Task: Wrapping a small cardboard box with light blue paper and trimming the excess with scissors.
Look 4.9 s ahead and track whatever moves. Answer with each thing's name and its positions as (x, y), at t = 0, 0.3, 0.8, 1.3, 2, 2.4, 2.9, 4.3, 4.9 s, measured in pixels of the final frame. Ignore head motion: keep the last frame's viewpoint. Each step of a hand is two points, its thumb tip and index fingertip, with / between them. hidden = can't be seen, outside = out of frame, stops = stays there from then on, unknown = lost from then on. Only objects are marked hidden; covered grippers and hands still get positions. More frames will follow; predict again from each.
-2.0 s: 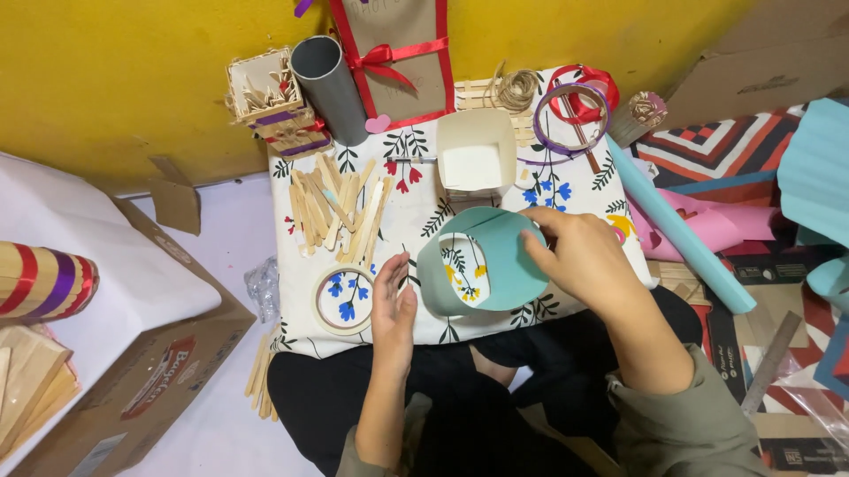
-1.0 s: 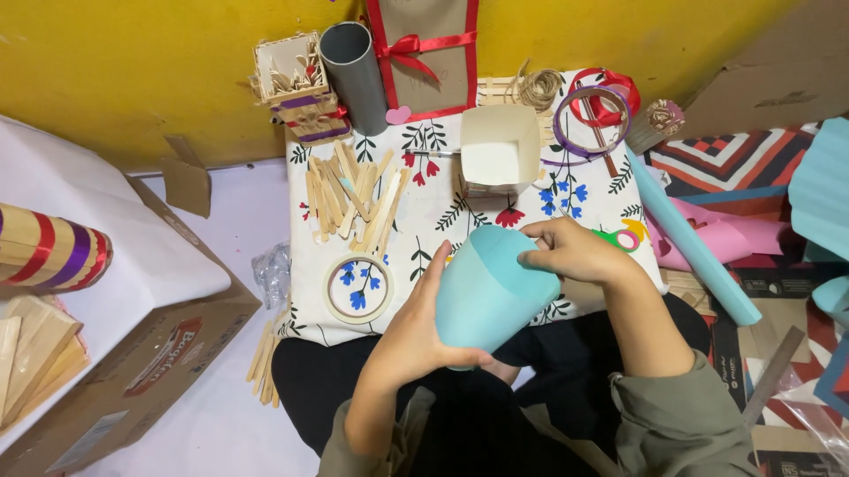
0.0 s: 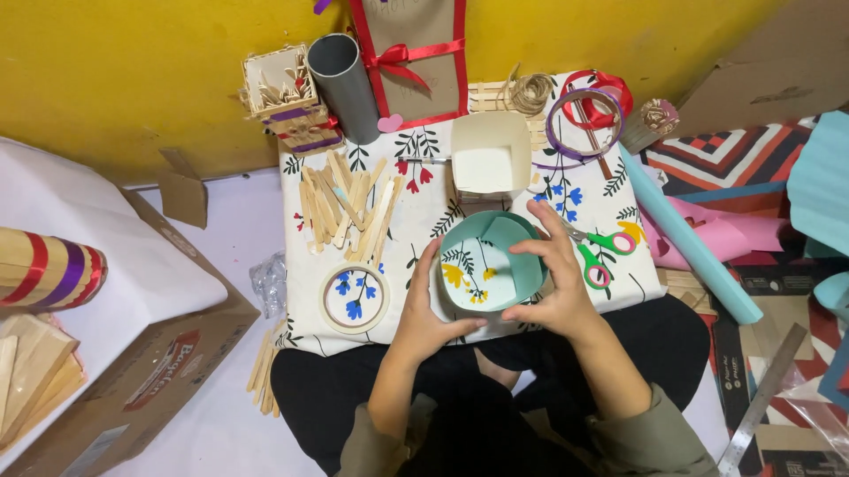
light blue paper sleeve: (488, 264) (496, 258) (485, 248) (474, 246) (499, 246) (488, 251) (491, 242) (488, 250) (485, 255)
left hand: (490, 322)/(436, 237) (497, 310)/(451, 221) (519, 305)/(502, 261) (524, 286)/(519, 266) (459, 273)/(455, 248) (465, 274)/(447, 243) (471, 286)/(459, 262) (516, 274)/(496, 243) (534, 320)/(507, 267)
right hand: (493, 316)/(509, 247) (492, 304)/(529, 224) (488, 303)/(526, 224) (473, 302)/(530, 207) (520, 268)/(521, 254) (519, 276)/(516, 262) (515, 282)/(515, 263) (465, 239)/(447, 215) (459, 236)/(445, 207)

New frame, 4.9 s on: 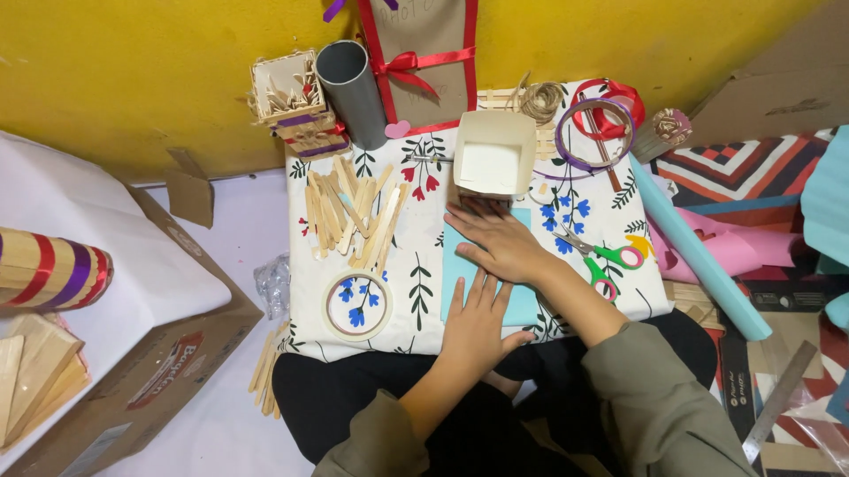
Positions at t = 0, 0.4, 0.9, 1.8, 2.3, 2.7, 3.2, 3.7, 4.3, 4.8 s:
light blue paper sleeve: (487, 266) (485, 271) (489, 269) (441, 284) (458, 269) (459, 268) (460, 270) (453, 272) (464, 271) (474, 293)
small open cardboard box: (494, 158) (494, 158) (494, 158) (494, 158) (494, 158) (494, 158) (494, 158) (494, 158) (504, 152) (487, 230)
left hand: (536, 334)/(509, 279) (535, 359)/(518, 297) (465, 336)/(435, 306) (476, 336)/(471, 328) (477, 320)/(474, 327) (460, 313)/(450, 297) (458, 328)/(420, 258) (483, 348)/(408, 247) (485, 351)/(417, 247) (509, 328)/(413, 248)
right hand: (461, 247)/(447, 217) (460, 244)/(446, 218) (467, 248)/(457, 220) (509, 329)/(519, 279) (488, 315)/(489, 290) (500, 293)/(502, 273) (506, 288)/(493, 274) (493, 296)/(479, 303) (523, 181)/(535, 181) (542, 263)/(551, 266)

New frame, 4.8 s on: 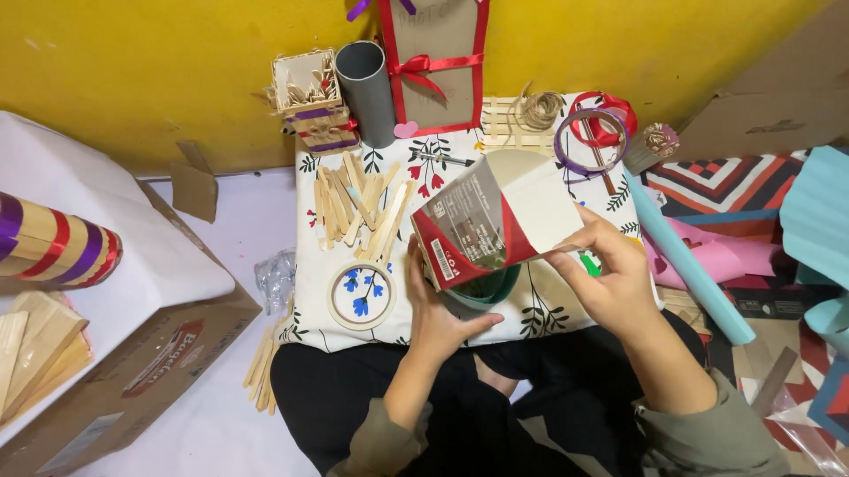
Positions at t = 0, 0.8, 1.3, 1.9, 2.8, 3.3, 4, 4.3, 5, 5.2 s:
light blue paper sleeve: (478, 285) (484, 274) (497, 276) (497, 272) (488, 276) (490, 281) (485, 272) (484, 267) (478, 264) (477, 259)
small open cardboard box: (496, 219) (525, 212) (546, 216) (575, 204) (548, 245) (555, 246) (561, 262) (563, 252) (557, 260) (554, 253)
left hand: (511, 320)/(419, 240) (475, 291)/(443, 195) (524, 317)/(475, 221) (508, 286)/(476, 237) (527, 314)/(474, 210) (533, 304)/(474, 223) (526, 306)/(473, 220) (527, 302)/(478, 213) (521, 297)/(477, 211) (527, 288)/(461, 210)
right hand: (547, 252)/(555, 255) (589, 250)/(584, 230) (533, 260)/(631, 169) (552, 259)/(675, 196) (518, 297)/(633, 233) (545, 297)/(644, 216) (585, 307)/(591, 208) (594, 302)/(587, 195) (563, 285)/(556, 190) (562, 280)/(555, 188)

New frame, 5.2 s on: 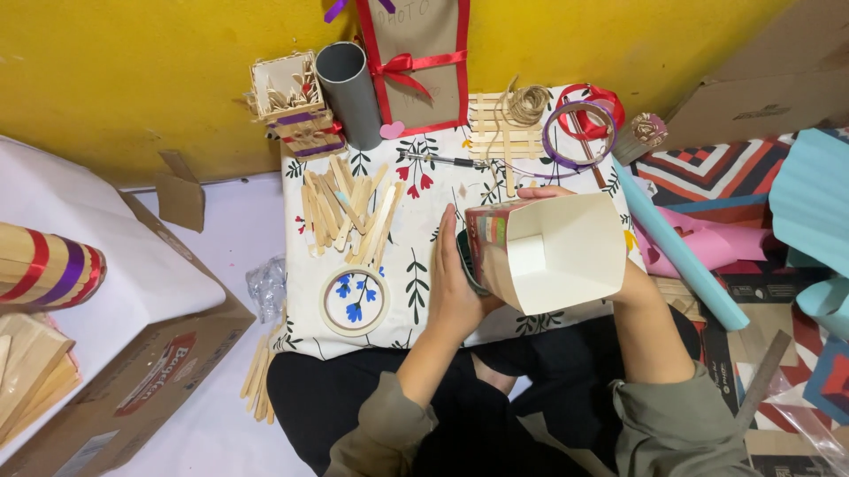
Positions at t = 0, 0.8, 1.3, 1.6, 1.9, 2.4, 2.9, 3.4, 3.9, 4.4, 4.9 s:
light blue paper sleeve: (470, 262) (484, 260) (491, 266) (494, 268) (495, 261) (504, 267) (506, 273) (507, 279) (480, 234) (444, 229) (434, 225)
small open cardboard box: (547, 253) (569, 219) (567, 227) (565, 237) (580, 219) (567, 218) (537, 227) (518, 213) (487, 342) (520, 254) (602, 194)
left hand: (521, 290)/(452, 214) (523, 284)/(460, 206) (536, 292)/(468, 208) (545, 289)/(464, 213) (546, 281)/(462, 213) (552, 287)/(478, 209) (559, 282)/(470, 202) (539, 286)/(467, 214) (489, 331)/(444, 278) (496, 312)/(439, 230) (431, 251)/(421, 256)
right hand: (556, 280)/(545, 187) (553, 286)/(540, 222) (562, 288)/(547, 226) (569, 288)/(553, 228) (573, 285)/(556, 227) (570, 268)/(543, 194) (548, 282)/(547, 203) (531, 279)/(543, 187) (515, 344)/(517, 291) (524, 308)/(533, 247) (547, 249)/(596, 217)

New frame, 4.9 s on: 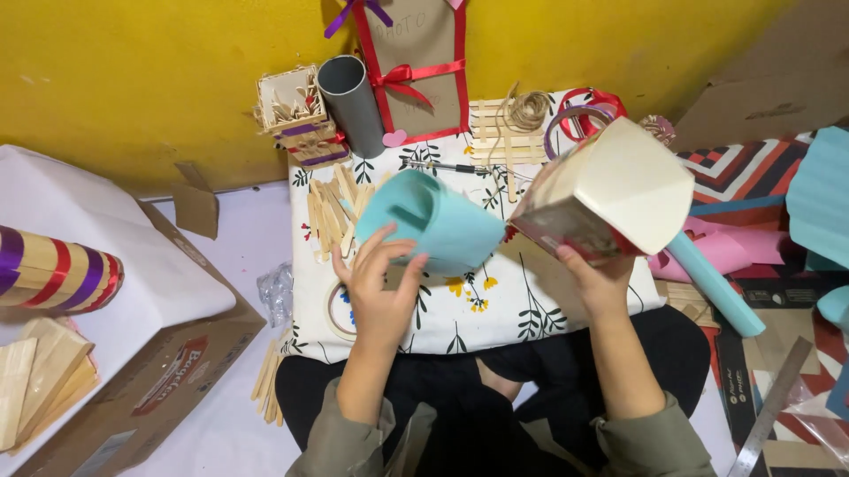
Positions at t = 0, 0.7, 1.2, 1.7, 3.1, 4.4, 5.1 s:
light blue paper sleeve: (431, 225) (456, 304) (452, 311) (449, 311) (451, 323) (446, 322) (442, 319)
small open cardboard box: (604, 193) (543, 238) stops
left hand: (428, 251)/(418, 255) (423, 330)/(420, 319) (454, 351)/(452, 350) (448, 347)/(448, 345) (443, 342)/(437, 368) (439, 345)/(432, 374) (450, 348)/(437, 374)
right hand: (548, 249)/(599, 216) (533, 324)/(553, 301) (465, 329)/(466, 319) (462, 325)/(464, 320) (464, 324)/(466, 320) (466, 319)/(467, 316) (458, 317)/(462, 317)

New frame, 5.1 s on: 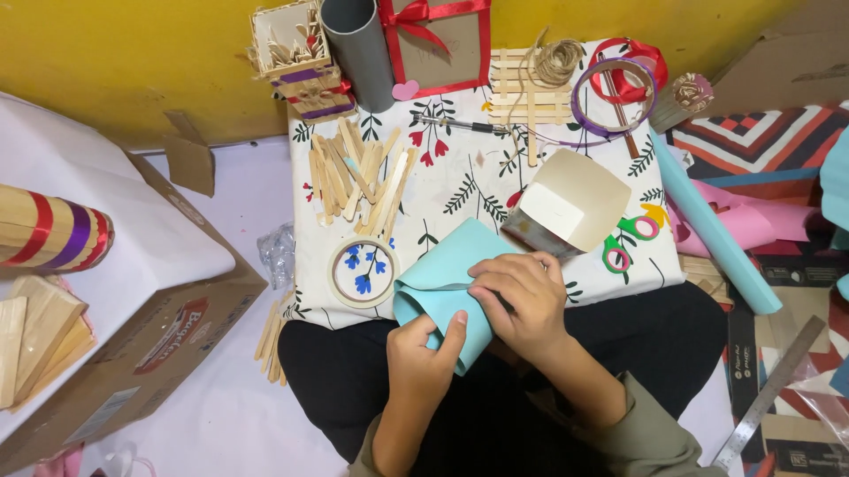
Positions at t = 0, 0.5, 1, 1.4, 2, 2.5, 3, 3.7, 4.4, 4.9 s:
light blue paper sleeve: (454, 289) (449, 289) (448, 290) (448, 294) (448, 295) (448, 305) (479, 299) (502, 344) (507, 324) (494, 321)
left hand: (461, 319)/(446, 344) (459, 321)/(444, 351) (457, 325)/(439, 356) (456, 327)/(440, 356) (456, 329)/(440, 359) (431, 335)/(426, 353) (447, 374)/(440, 366) (495, 339)/(500, 309) (492, 325)/(486, 313) (469, 309)/(468, 321)
right hand: (471, 287)/(475, 287) (475, 289)/(480, 288) (477, 287)/(480, 288) (477, 286)/(481, 286) (478, 284)/(481, 284) (518, 290)/(508, 263) (526, 311)/(521, 304) (512, 340)/(509, 339) (514, 326)/(510, 329) (514, 309)/(515, 330)

